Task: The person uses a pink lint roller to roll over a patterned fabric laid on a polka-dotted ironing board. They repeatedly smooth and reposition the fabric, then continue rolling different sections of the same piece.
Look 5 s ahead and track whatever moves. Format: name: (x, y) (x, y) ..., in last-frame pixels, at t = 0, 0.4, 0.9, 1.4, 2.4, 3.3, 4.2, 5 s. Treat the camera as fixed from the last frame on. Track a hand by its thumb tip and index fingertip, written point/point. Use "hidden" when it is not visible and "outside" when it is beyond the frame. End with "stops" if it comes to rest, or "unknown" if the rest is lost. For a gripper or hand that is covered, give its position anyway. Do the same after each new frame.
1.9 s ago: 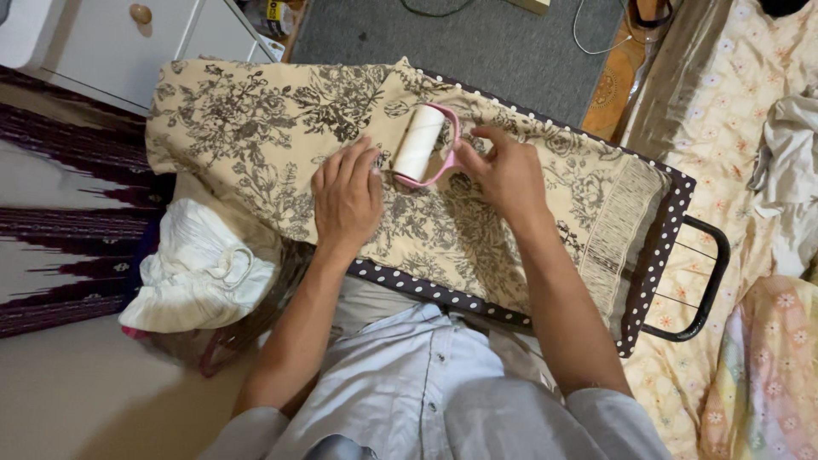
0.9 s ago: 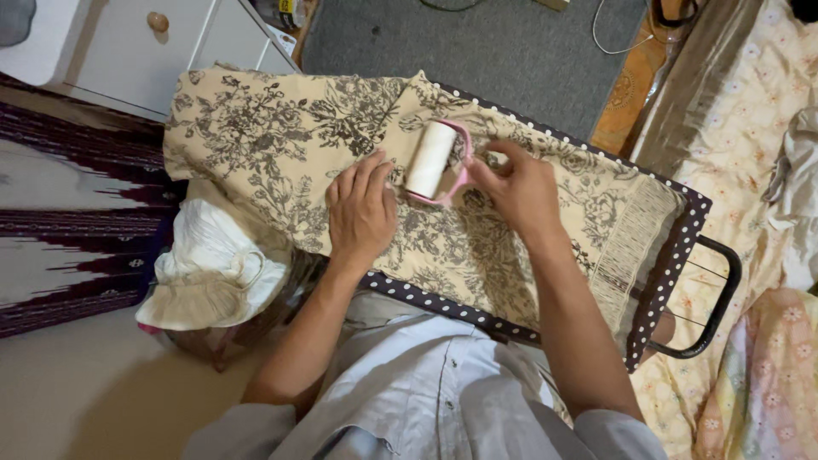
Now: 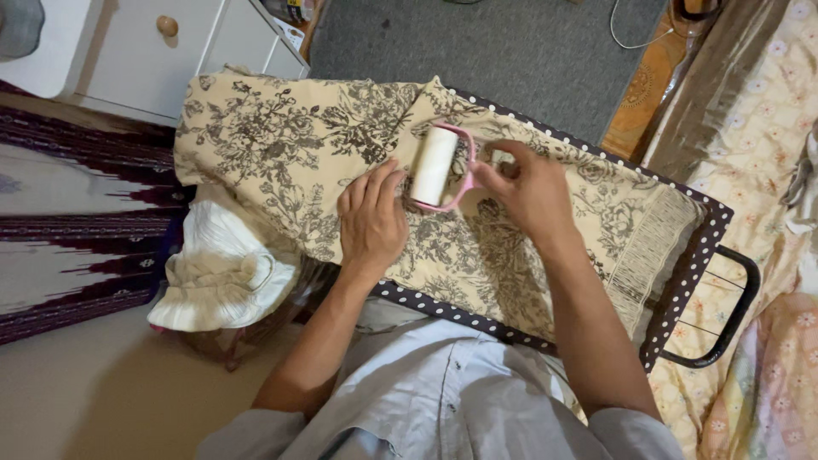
pink lint roller: (444, 169) (564, 208) (501, 167) (623, 209) (648, 232) (743, 298) (688, 342) (683, 377)
left hand: (394, 196)/(397, 170) (411, 196)/(402, 170) (483, 200)/(469, 168) (530, 213)/(526, 172) (581, 234)/(587, 192) (659, 302)/(675, 261) (609, 317)/(624, 282) (599, 328)/(621, 290)
right hand: (478, 167)/(490, 145) (597, 211)/(623, 188) (531, 164)/(547, 144) (655, 213)/(688, 190) (674, 236)/(695, 213) (764, 314)/(777, 306) (689, 374)/(700, 356) (693, 403)/(707, 383)

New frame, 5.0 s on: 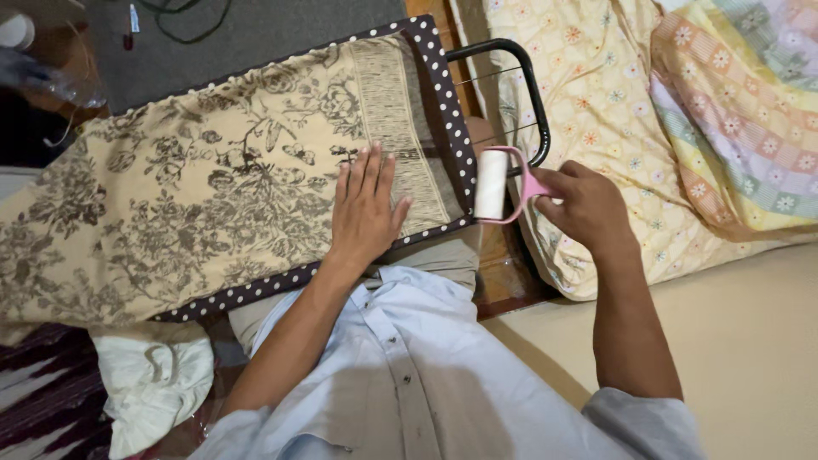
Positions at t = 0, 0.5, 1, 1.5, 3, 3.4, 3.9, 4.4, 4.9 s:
pink lint roller: (504, 185) (504, 157) (503, 152) (499, 151) (520, 146) stops
beige floral patterned fabric: (198, 192) (198, 192) (198, 192) (198, 192) (198, 192) (191, 211) (197, 206) (195, 205) (227, 178)
left hand: (408, 201)/(390, 156) (470, 194)/(455, 144) (486, 193)/(469, 142) (485, 192)/(468, 143) (148, 225)/(102, 206) (128, 230)/(119, 225) (158, 225)/(141, 201) (192, 207)/(176, 185) (254, 184)/(247, 167)
right hand: (539, 200)/(537, 173) (504, 197)/(532, 167) (503, 190)/(530, 161) (494, 191)/(528, 164) (220, 192)/(206, 145) (161, 216)/(153, 164) (203, 210)/(201, 160) (238, 195)/(233, 143) (294, 170)/(296, 118)

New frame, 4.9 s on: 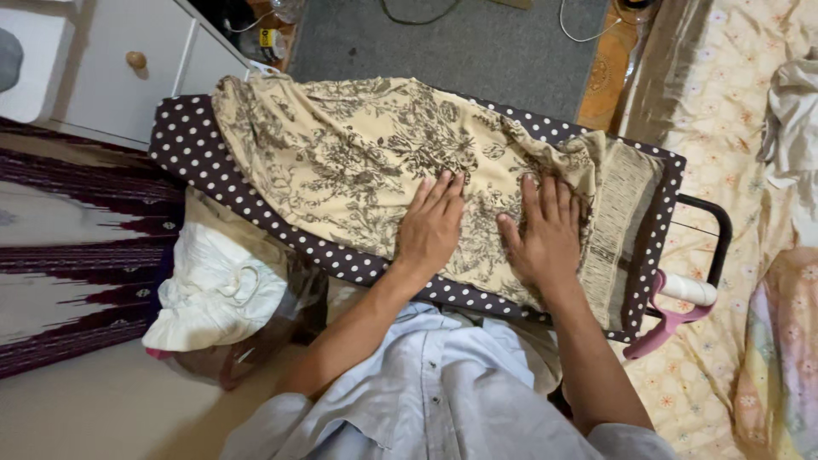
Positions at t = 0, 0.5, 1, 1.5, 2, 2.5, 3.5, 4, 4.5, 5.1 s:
pink lint roller: (680, 300) (680, 300) (680, 300) (680, 300) (680, 300) (680, 300) (680, 300) (680, 300) (680, 300) (633, 270)
beige floral patterned fabric: (435, 185) (456, 176) (474, 187) (421, 158) (414, 161) (399, 179) (403, 187) (415, 188) (440, 179) (440, 179)
left hand: (462, 207)/(461, 189) (498, 211)/(494, 195) (391, 183)/(402, 168) (284, 100)/(260, 75) (234, 102)/(222, 90) (228, 162)/(224, 159) (260, 186)/(205, 178) (436, 264)/(446, 225) (534, 291)/(546, 265) (647, 329)/(675, 299)
right hand: (502, 215)/(531, 175) (530, 218)/(554, 174) (438, 180)/(442, 161) (381, 210)/(379, 187) (370, 245)/(388, 210) (388, 249)/(379, 236) (463, 240)/(463, 235) (508, 263)/(522, 227) (618, 289)/(632, 282) (664, 317)/(668, 319)

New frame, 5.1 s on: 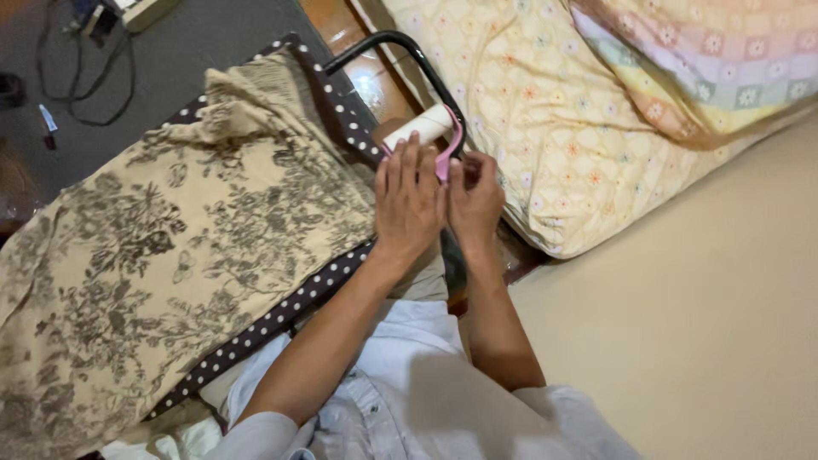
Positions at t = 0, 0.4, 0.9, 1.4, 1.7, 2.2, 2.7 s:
pink lint roller: (427, 138) (421, 138) (347, 142) (237, 107) (216, 112) (233, 99) (172, 153)
left hand: (443, 187)/(429, 147) (442, 184)/(433, 146) (293, 205)/(258, 179) (170, 204)/(129, 186) (148, 199)/(104, 184) (128, 201)/(87, 186) (119, 206)/(81, 193)
right hand: (456, 160)/(468, 155) (449, 164)/(452, 165) (359, 175)/(368, 147) (230, 103)/(204, 88) (189, 99)/(180, 87) (206, 81)/(196, 73) (145, 137)/(133, 115)

